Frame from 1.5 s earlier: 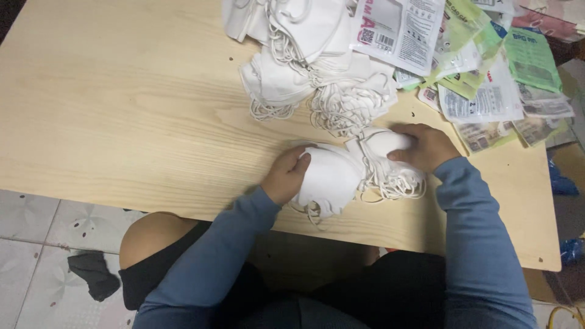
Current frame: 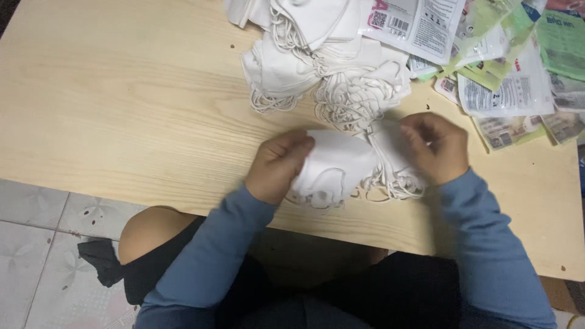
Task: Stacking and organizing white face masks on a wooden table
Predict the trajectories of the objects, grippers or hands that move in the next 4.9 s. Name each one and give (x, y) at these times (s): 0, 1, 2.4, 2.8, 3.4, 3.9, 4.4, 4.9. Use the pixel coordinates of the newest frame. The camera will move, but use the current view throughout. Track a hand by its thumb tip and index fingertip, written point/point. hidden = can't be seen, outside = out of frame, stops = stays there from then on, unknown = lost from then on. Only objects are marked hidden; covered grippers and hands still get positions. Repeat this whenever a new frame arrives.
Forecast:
stack of white face masks: (333, 166) (331, 176) (332, 176) (332, 175) (326, 183) (327, 182) (335, 181) (334, 181)
white face mask: (395, 154) (408, 169) (334, 174) (334, 173) hidden hidden hidden hidden
white face mask: hidden hidden (399, 154) (411, 152) (349, 180) (346, 180) (342, 179) (339, 179)
white face mask: hidden hidden hidden hidden hidden hidden (398, 153) (410, 144)
left hand: (304, 139)/(308, 138) (314, 148)/(320, 147) (307, 145)/(313, 142) (311, 148)/(313, 143) (322, 149)/(328, 144) (322, 151)/(327, 145) stops
right hand: (400, 127)/(402, 123) (417, 148)/(427, 139) (398, 146)/(407, 131) (427, 131)/(435, 129) (358, 160)/(361, 155) (353, 162)/(357, 158) (395, 145)/(401, 124) (429, 126)/(435, 125)

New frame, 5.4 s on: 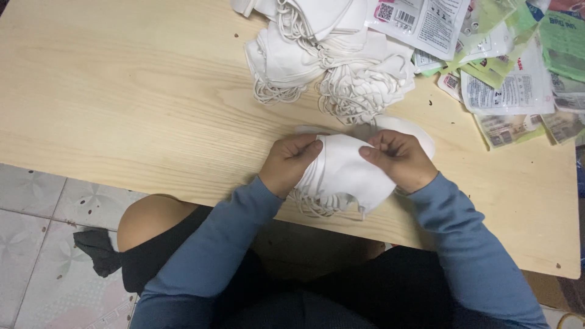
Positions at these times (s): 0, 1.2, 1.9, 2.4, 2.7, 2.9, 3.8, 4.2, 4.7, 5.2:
white face mask: (355, 170) (342, 174) (340, 173) hidden hidden hidden hidden hidden hidden hidden
white face mask: hidden (398, 144) (402, 158) (362, 175) (353, 177) (352, 178) (346, 180) (345, 177) hidden hidden
white face mask: hidden hidden hidden hidden hidden hidden (396, 147) (395, 148) (386, 177) (352, 182)
right hand: (363, 151)/(370, 151) (394, 134)/(403, 115) (412, 135)/(416, 129) (368, 152)/(370, 150) (358, 153)/(360, 149) (357, 152)/(359, 150) (392, 137)/(401, 116) (403, 128)/(403, 122) (385, 147)/(388, 139) (355, 153)/(362, 150)

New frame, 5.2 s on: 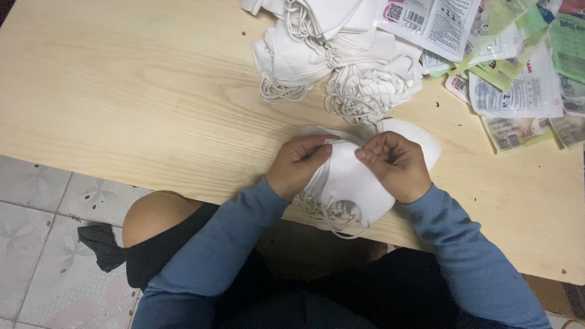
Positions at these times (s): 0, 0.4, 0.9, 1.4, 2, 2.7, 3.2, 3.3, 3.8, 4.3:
white face mask: hidden hidden (400, 148) (406, 144) (364, 183) (357, 186) (350, 185) stops
left hand: (331, 144)/(337, 136) (336, 154)/(340, 140) (334, 153)/(339, 139) (331, 152)/(335, 141) (331, 148)/(335, 137) (336, 155)/(341, 142) (333, 155)/(340, 142) (334, 154)/(341, 141) (331, 152)/(336, 139) (330, 151)/(334, 138)
right hand: (359, 154)/(366, 151) (357, 153)/(363, 151) (399, 138)/(407, 114) (429, 121)/(433, 123) (367, 157)/(369, 152) (359, 158)/(363, 154) (392, 132)/(392, 132) (396, 132)/(398, 119) (397, 141)/(406, 121) (402, 134)/(406, 129)

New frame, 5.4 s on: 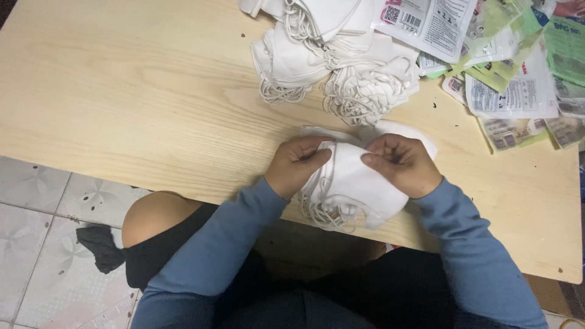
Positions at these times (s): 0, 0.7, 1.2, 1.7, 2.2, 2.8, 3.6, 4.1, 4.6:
stack of white face masks: (338, 183) (345, 181) (351, 183) (355, 190) (350, 189) (336, 166) (319, 118) (320, 111) (345, 164)
white face mask: (366, 181) (349, 180) (355, 184) (359, 191) hidden hidden hidden hidden hidden
white face mask: hidden hidden (373, 138) (408, 143) (366, 182) (339, 163) (320, 114) (319, 108) (346, 161)
small bunch of white face masks: hidden hidden hidden hidden hidden hidden (350, 166) (327, 171) (422, 145)
left hand: (330, 149)/(332, 136) (327, 146)/(329, 132) (339, 156)/(339, 143) (347, 161)/(347, 149) (331, 155)/(337, 144) (307, 127)/(309, 123) (285, 73)/(294, 70) (290, 66)/(310, 67) (328, 121)/(330, 118)
right hand: (366, 158)/(367, 151) (384, 122)/(391, 119) (384, 133)/(396, 124) (424, 120)/(428, 115) (374, 150)/(376, 144) (406, 129)/(405, 126) (356, 158)/(367, 145) (325, 168)/(343, 144) (433, 160)/(446, 133)

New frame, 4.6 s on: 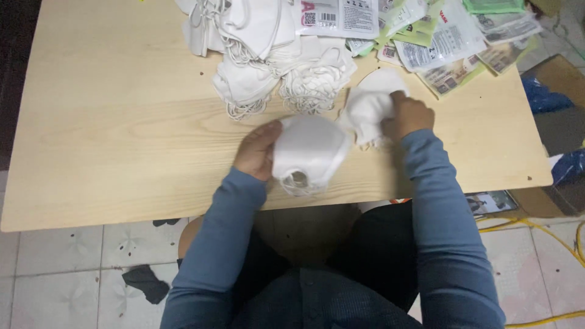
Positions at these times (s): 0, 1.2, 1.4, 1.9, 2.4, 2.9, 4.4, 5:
stack of white face masks: (309, 152) (312, 139) (314, 141) (316, 136) (280, 113) (299, 129) (316, 141) (307, 139)
small bunch of white face masks: (369, 115) (378, 85) (378, 85) (378, 85) (378, 85) hidden hidden hidden
white face mask: hidden (362, 118) (330, 135) (319, 134) (280, 112) (301, 127) hidden hidden
bunch of white face masks: hidden hidden hidden hidden (314, 141) (369, 110) (367, 98) (367, 98)
left hand: (284, 124)/(285, 120) (285, 115)/(288, 111) (290, 114)/(293, 111) (294, 111)/(296, 120) (238, 102)/(242, 99) (266, 111)/(269, 115) (292, 123)/(299, 121) (290, 121)/(294, 118)
right hand: (388, 124)/(393, 97) (369, 102)/(370, 102) (337, 120)/(339, 118) (326, 117)/(329, 119) (311, 147)/(320, 116) (381, 110)/(387, 85) (371, 101)/(386, 85) (376, 109)/(387, 86)

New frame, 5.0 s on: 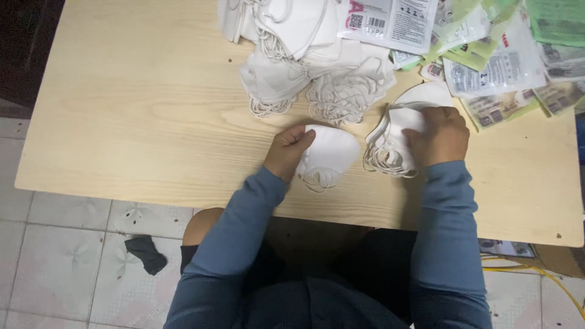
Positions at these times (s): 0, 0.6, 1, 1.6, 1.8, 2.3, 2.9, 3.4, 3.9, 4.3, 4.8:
stack of white face masks: (327, 154) (325, 160) (330, 164) (336, 158) (333, 159) (335, 153) (318, 135) (333, 155) (329, 160) (327, 156) (325, 153)
white face mask: (406, 133) (350, 165) (339, 165) (338, 156) (335, 157) (337, 152) hidden hidden hidden hidden hidden
white face mask: hidden hidden hidden (404, 132) (404, 133) (404, 133) (379, 145) (335, 155) (331, 158) (329, 154) (327, 151)
white face mask: hidden hidden hidden hidden hidden hidden hidden hidden (405, 128) (405, 129) (389, 137)
left hand: (313, 132)/(317, 129) (320, 134)/(328, 132) (327, 139)/(332, 134) (317, 137)/(322, 129) (315, 140)/(318, 116) (318, 144)/(330, 133) (309, 128)/(313, 124) (318, 137)/(321, 141) (311, 135)/(313, 129) (307, 129)/(316, 134) (303, 126)/(313, 132)
right hand: (407, 133)/(425, 111) (351, 146)/(358, 138) (340, 143)/(347, 138) (404, 133)/(427, 112) (402, 134)/(425, 112) (405, 132)/(423, 117) (392, 129)/(402, 122) (371, 121)/(377, 116) (398, 129)/(429, 104) (409, 126)/(430, 110) (396, 127)/(412, 114)

